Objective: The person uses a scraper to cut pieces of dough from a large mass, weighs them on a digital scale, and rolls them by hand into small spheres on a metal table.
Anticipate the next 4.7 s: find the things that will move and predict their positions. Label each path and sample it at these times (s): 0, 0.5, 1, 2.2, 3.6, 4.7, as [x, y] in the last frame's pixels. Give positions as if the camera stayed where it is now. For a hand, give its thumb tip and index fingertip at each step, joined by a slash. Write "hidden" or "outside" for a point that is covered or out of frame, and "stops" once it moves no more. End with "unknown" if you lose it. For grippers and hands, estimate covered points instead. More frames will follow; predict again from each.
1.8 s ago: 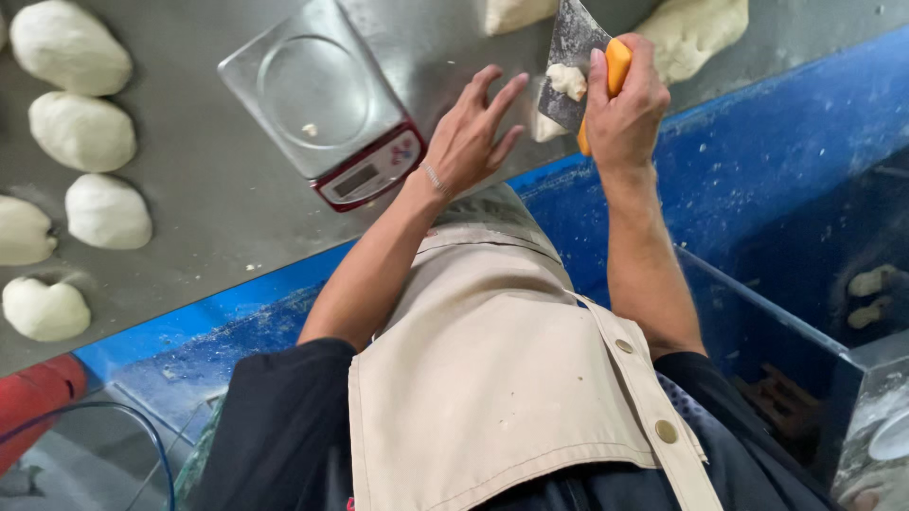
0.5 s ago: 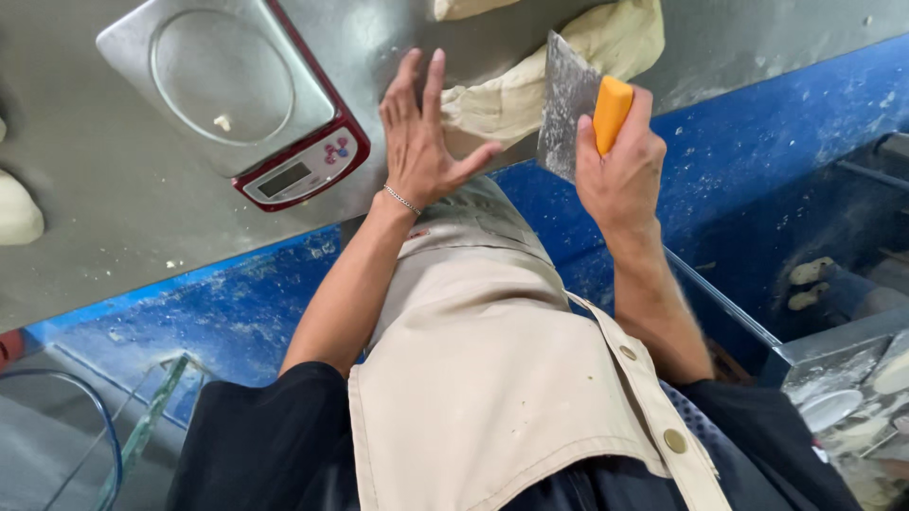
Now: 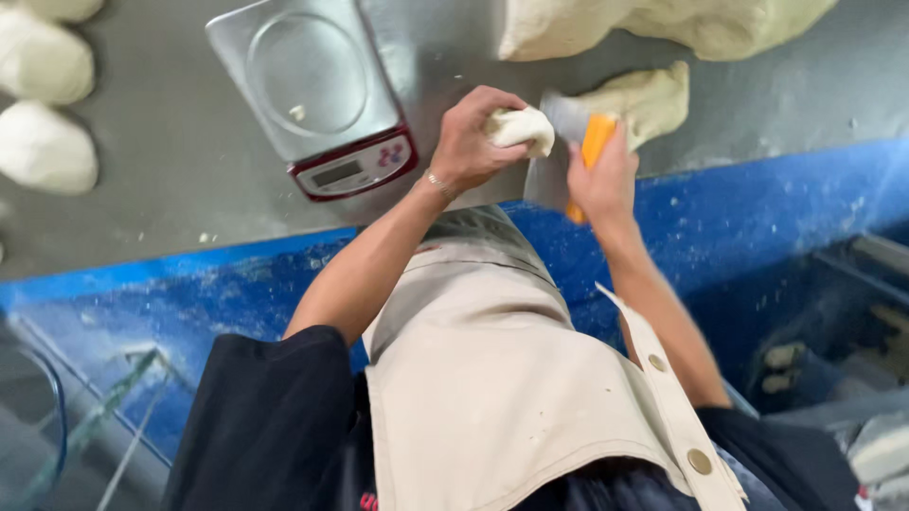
metal dough scraper with orange handle: [568, 153] [522, 207] [581, 158] [341, 112] [362, 35] [502, 118]
cut strip of dough: [636, 106] [636, 106] [530, 101] [464, 96] stops
round dough portion: [520, 129] [235, 95] [220, 64] [220, 64] outside [281, 21]
small dough scrap: hidden hidden hidden [228, 56] [333, 35] [251, 134]
left hand: [525, 143]/[521, 105] [346, 129]/[323, 91] [486, 142]/[479, 131] [232, 58]/[217, 72] [349, 51]/[336, 33] [256, 113]/[274, 140]
right hand: [572, 141]/[613, 113] [528, 196]/[552, 182] [594, 156]/[628, 136] [378, 141]/[369, 96] [386, 57]/[402, 1] [515, 110]/[538, 95]

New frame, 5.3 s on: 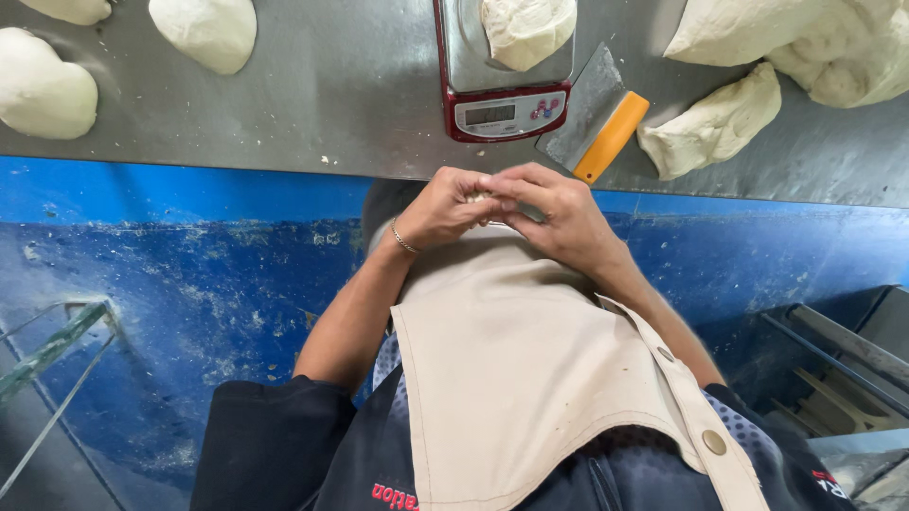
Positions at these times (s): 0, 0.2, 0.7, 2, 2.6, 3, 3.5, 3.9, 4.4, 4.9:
round dough portion: [527, 28] [527, 28] [508, 28] [523, 47] [523, 47] [536, 58] [525, 42] [667, 111] [703, 117] [753, 124]
small dough scrap: [479, 196] [476, 198] [415, 133] [373, 127] [573, 139] [637, 108] [633, 85] stops
left hand: [507, 202]/[502, 209] [496, 199]/[492, 200] [430, 134]/[436, 129] [389, 122]/[378, 103] [515, 171]/[526, 115] [532, 122]/[570, 87] [481, 11]/[494, 22] [677, 119]/[648, 57] [703, 59]/[697, 81] [747, 62]/[723, 46]
right hand: [498, 219]/[491, 181] [506, 211]/[506, 193] [503, 40]/outside [578, 116]/[560, 117] [561, 149]/[561, 125] [618, 117]/[640, 94] [590, 109]/[597, 73] [690, 69]/[667, 75] [755, 103]/[704, 83] [854, 90]/[768, 112]

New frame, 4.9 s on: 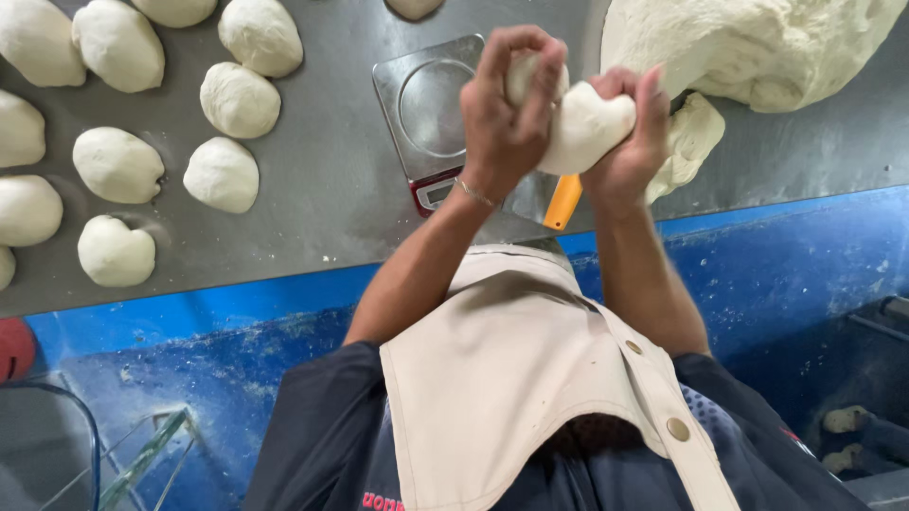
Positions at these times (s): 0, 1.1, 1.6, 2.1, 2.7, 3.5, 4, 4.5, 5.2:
metal dough scraper with orange handle: [551, 196] [551, 196] [551, 196] [551, 196] [551, 196] [551, 196] [551, 196] [505, 236] [640, 185]
cut strip of dough: [686, 145] [686, 145] [686, 145] [686, 145] [686, 145] [686, 145] [686, 145] [686, 145] [613, 160]
round dough portion: [571, 116] [524, 120] [494, 133] [456, 113] [431, 99] [472, 114] [335, 204] [335, 204] hidden
small dough scrap: [501, 96] [501, 96] [501, 96] [501, 96] [501, 96] [537, 115] [585, 209] [469, 299] [564, 183]
left hand: [554, 59]/[542, 47] [543, 114]/[508, 85] [469, 87]/[478, 114] [454, 86]/[448, 92] [358, 82]/[352, 48] [491, 139]/[498, 90] [461, 222]/[425, 182] [454, 277]/[446, 277] [578, 210]/[603, 188]
right hand: [678, 68]/[606, 102] [579, 76]/[552, 85] [541, 92]/[507, 91] [530, 91]/[505, 95] [579, 108]/[586, 106] [542, 142]/[539, 99] [575, 204]/[568, 187] [493, 230]/[519, 200] [634, 206]/[648, 187]

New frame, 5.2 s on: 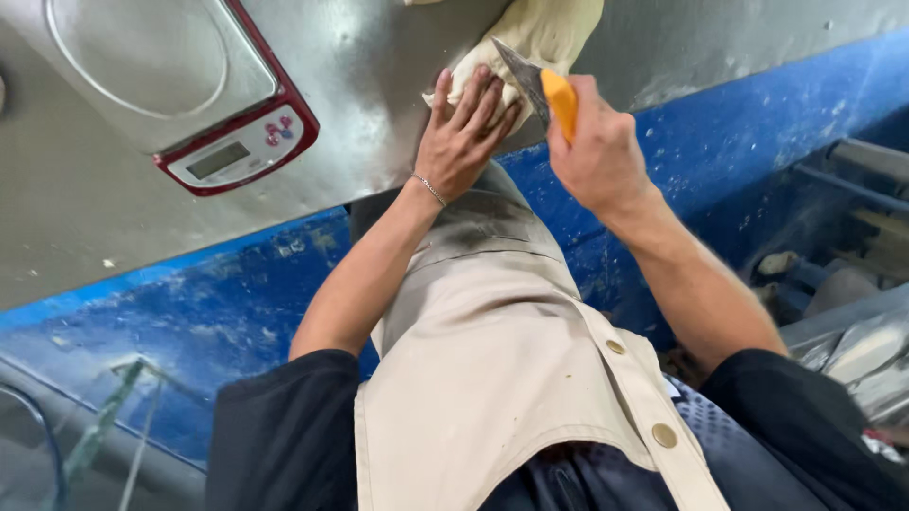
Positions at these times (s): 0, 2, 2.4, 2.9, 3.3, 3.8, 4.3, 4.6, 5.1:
metal dough scraper with orange handle: [540, 88] [520, 109] [534, 109] [515, 61] [435, 94] outside [404, 154] [408, 94] outside
cut strip of dough: [523, 50] [493, 17] [493, 17] [457, 39] [433, 47] stops
round dough portion: hidden hidden [178, 47] [178, 47] [178, 47] outside outside outside outside
small dough scrap: hidden hidden hidden hidden hidden hidden [71, 119] [62, 113] [102, 88]
left hand: [493, 130]/[516, 96] [199, 25]/outside [416, 49]/outside [440, 98]/[440, 80] [364, 73]/[355, 84] [194, 31]/[168, 26] [32, 117]/[52, 111] [67, 85]/[57, 93] outside
right hand: [549, 121]/[565, 89] [575, 99]/[609, 75] [585, 99]/[621, 75] [558, 55]/[596, 24] [499, 77]/[527, 49] [217, 40]/outside [458, 136]/[486, 95] [459, 81]/[491, 50] outside

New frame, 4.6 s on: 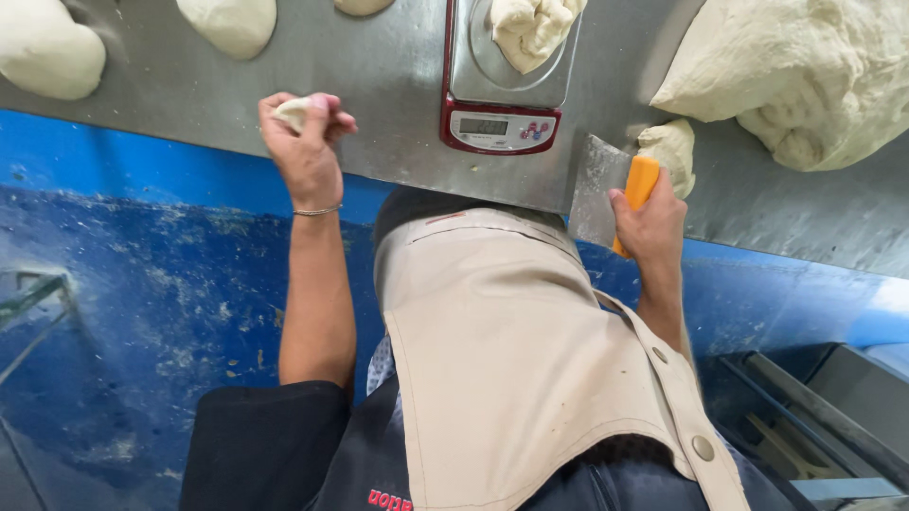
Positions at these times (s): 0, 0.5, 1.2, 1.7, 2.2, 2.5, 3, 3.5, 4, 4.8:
metal dough scraper with orange handle: [611, 196] [598, 106] [627, 196] [508, 241] stops
cut strip of dough: [668, 153] [668, 153] [668, 153] [668, 153] [668, 153] [668, 153] [690, 198] [580, 227] stops
round dough portion: [534, 28] [567, 32] [569, 65] [569, 65] [569, 65] [569, 65] [570, 80] [671, 153] [749, 161] [736, 194]
small dough scrap: [297, 114] [345, 107] [411, 97] [496, 220] [500, 217] [535, 204] hidden hidden hidden hidden
left hand: [316, 95]/[302, 97] [524, 74]/[536, 24] [425, 93]/[420, 89] [510, 223]/[508, 217] [523, 219]/[518, 236] [528, 175]/[554, 185] [554, 141]/[585, 108] [639, 125]/[638, 118] [654, 45]/[667, 79] [686, 154]/[681, 142]
right hand: [612, 192]/[644, 178] [604, 115]/[642, 89] [629, 188]/[668, 166] [527, 240]/[523, 199] [528, 231]/[526, 215] [537, 232]/[544, 187] [668, 206]/[704, 183] [717, 115]/[666, 107] [843, 179]/[775, 113] [742, 132]/[697, 136]

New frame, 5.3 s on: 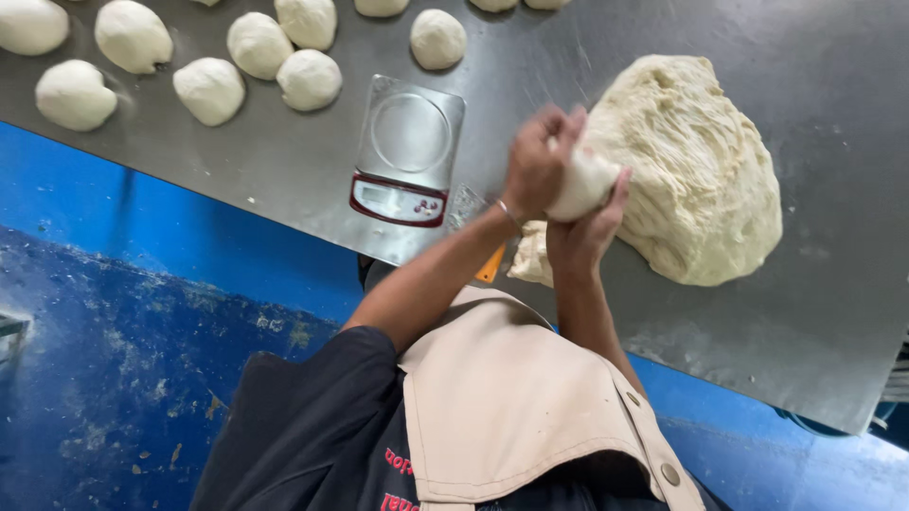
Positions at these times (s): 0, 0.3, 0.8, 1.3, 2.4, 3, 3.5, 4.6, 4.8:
metal dough scraper with orange handle: [480, 241] [480, 241] [480, 241] [480, 241] [644, 323] [647, 285] [606, 232] [678, 291] [656, 266]
cut strip of dough: [533, 255] [533, 255] [533, 255] [533, 255] [621, 232] [555, 212] [606, 213] [615, 222] [602, 223]
round dough portion: [308, 80] [308, 80] [308, 80] [337, 32] [443, 174] stops
round dough portion: [579, 182] [521, 174] [200, 129] [161, 39] [395, 171] stops
oblong dough portion: hidden hidden hidden hidden hidden hidden [584, 217] [496, 112] [496, 112]
left hand: [579, 114]/[574, 140] [552, 196]/[541, 145] [248, 138]/[258, 132] [246, 109]/[224, 39] [600, 247]/[622, 223] [563, 177]/[540, 188] [591, 229]/[574, 210] [601, 247]/[608, 231] [568, 226]/[589, 215]
right hand: [628, 172]/[595, 152] [573, 155]/[550, 151] [361, 93]/[386, 45] [378, 64]/[397, 33] [657, 324]/[670, 316] [666, 292]/[677, 285] [608, 247]/[639, 235] [681, 288]/[709, 288] [664, 271]/[690, 262]

